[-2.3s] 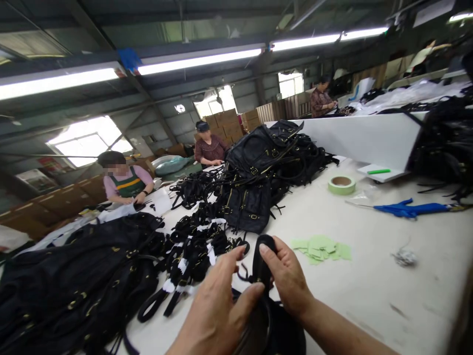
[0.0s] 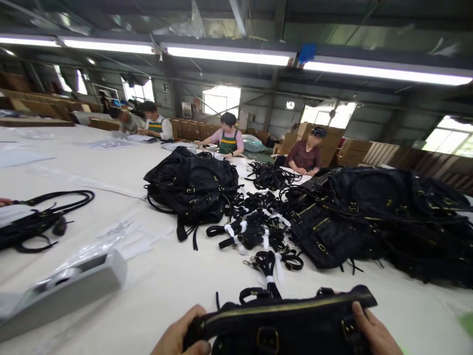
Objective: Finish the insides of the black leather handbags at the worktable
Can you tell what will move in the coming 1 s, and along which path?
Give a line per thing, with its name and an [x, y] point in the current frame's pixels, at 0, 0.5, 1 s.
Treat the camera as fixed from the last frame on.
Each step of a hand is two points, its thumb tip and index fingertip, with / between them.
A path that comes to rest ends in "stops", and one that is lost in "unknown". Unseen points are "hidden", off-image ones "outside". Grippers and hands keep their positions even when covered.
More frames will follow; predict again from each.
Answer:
black leather handbag: [285, 325] [268, 289] [271, 322]
right hand: [348, 301]/[337, 297] [380, 289]/[354, 269] outside/[357, 346]

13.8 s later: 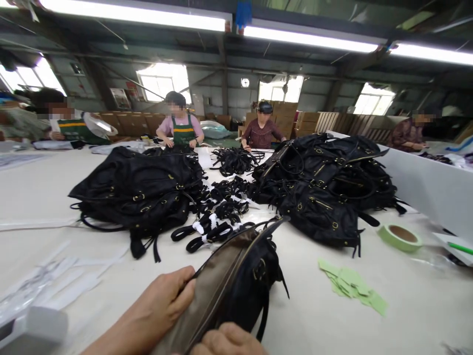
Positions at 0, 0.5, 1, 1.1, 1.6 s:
black leather handbag: [229, 291] [216, 325] outside outside outside

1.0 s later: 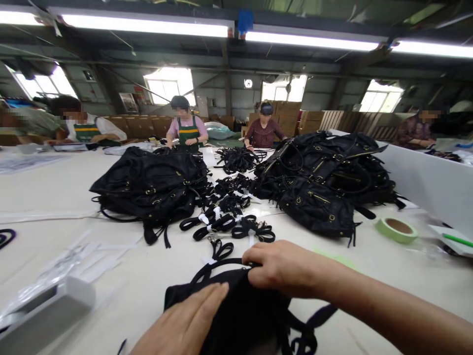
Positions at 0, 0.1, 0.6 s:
black leather handbag: [236, 316] [237, 313] [207, 302]
left hand: [209, 335]/[226, 287] [200, 315]/[218, 277] [163, 279]/[176, 265]
right hand: [260, 278]/[260, 284] [265, 281]/[260, 286] [269, 260]/[237, 251]

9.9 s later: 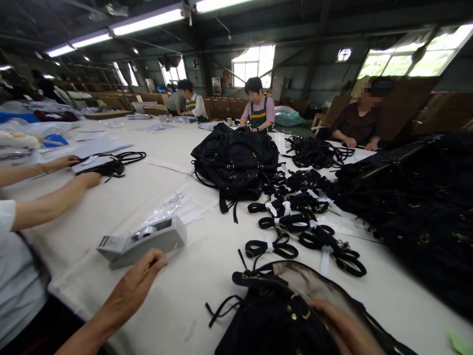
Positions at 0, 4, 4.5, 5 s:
black leather handbag: [296, 318] outside outside outside
piece of clear tape: [171, 252] hidden hidden [258, 340]
right hand: [317, 324]/[301, 309] outside/[282, 336] [288, 339]/[277, 332] [271, 352]/outside

